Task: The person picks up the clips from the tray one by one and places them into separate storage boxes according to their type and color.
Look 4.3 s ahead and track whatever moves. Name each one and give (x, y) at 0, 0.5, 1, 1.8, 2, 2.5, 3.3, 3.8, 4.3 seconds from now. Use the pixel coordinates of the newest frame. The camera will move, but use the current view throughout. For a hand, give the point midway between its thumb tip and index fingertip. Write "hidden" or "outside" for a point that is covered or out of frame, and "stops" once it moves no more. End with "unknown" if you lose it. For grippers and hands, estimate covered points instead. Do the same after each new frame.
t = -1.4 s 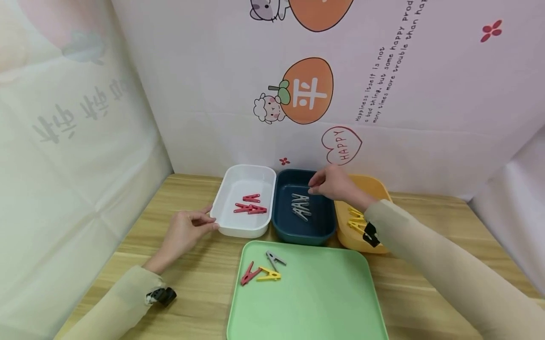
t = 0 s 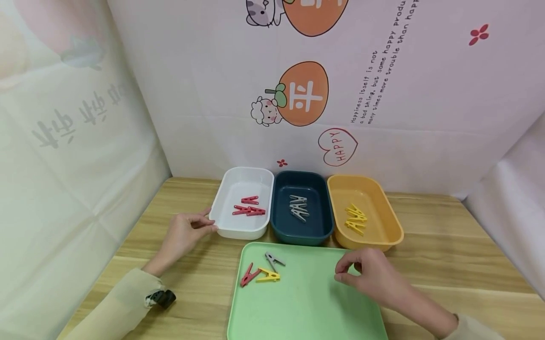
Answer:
yellow clothespin: (269, 276) (269, 276) (269, 276) (268, 275) (268, 275) (290, 282) (303, 287) (309, 289) (318, 290)
right hand: (339, 277) (324, 288) (299, 285) (278, 279) (279, 280) (298, 287) (313, 291) (318, 295) (325, 295)

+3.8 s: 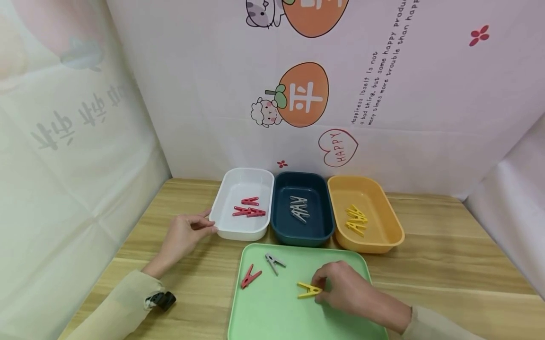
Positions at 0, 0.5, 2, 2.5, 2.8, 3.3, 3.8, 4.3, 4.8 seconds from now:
yellow clothespin: (310, 290) (318, 292) (325, 281) (327, 268) (331, 255) (341, 231) (354, 210) (356, 197) (353, 194)
right hand: (319, 296) (326, 297) (334, 287) (336, 274) (340, 262) (352, 236) (364, 214) (366, 202) (363, 198)

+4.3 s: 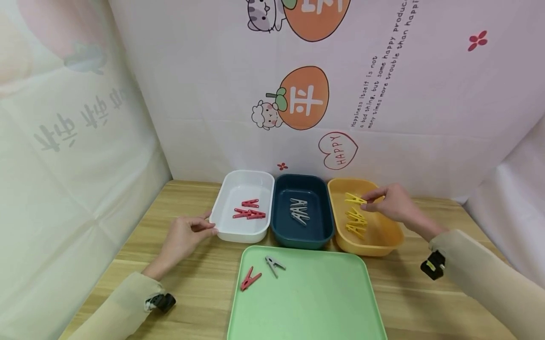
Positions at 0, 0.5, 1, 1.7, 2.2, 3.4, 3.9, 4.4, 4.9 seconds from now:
yellow clothespin: (356, 199) (353, 196) (350, 195) (351, 197) (343, 205) stops
right hand: (366, 205) (363, 201) (361, 199) (361, 199) (362, 205) (335, 271) (297, 279) (276, 272) (281, 274)

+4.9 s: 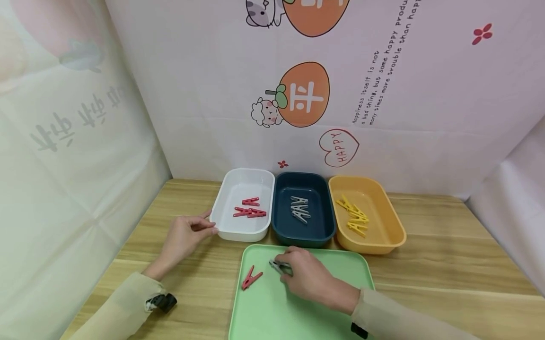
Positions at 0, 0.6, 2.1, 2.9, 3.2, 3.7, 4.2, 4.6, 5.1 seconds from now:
gray clothespin: (280, 267) (302, 283) (322, 293) (322, 286) (320, 278) (316, 253) (313, 226) (310, 212) (305, 207)
right hand: (282, 273) (311, 288) (336, 296) (336, 287) (334, 279) (332, 255) (329, 229) (326, 215) (319, 210)

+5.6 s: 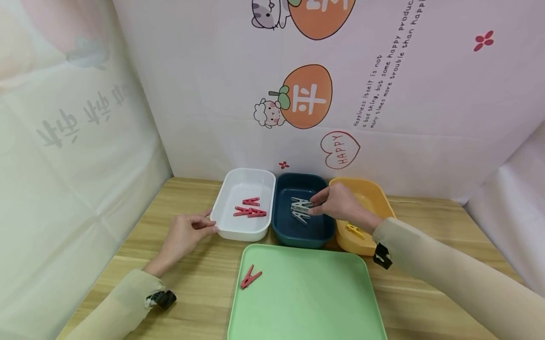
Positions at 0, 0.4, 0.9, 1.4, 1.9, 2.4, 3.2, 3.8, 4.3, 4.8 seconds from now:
gray clothespin: (302, 206) (300, 206) (301, 212) (297, 218) (298, 224) stops
red clothespin: (250, 278) (250, 278) (250, 278) (250, 278) (250, 278) (250, 278) (250, 278) (251, 282) (262, 286) (266, 287)
right hand: (316, 207) (314, 207) (312, 213) (309, 218) (314, 214) (329, 250) (286, 279) (264, 285) (275, 286) (283, 291)

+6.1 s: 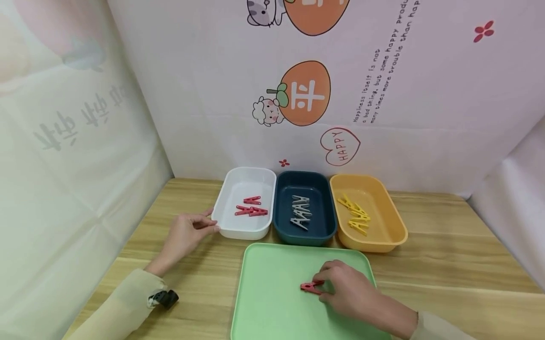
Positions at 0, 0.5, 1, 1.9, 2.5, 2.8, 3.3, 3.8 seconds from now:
red clothespin: (312, 287) (318, 287) (321, 287) (312, 258) (299, 222) (290, 210) (268, 197) (251, 193)
right hand: (320, 295) (331, 293) (331, 291) (325, 261) (313, 225) (303, 213) (281, 199) (262, 194)

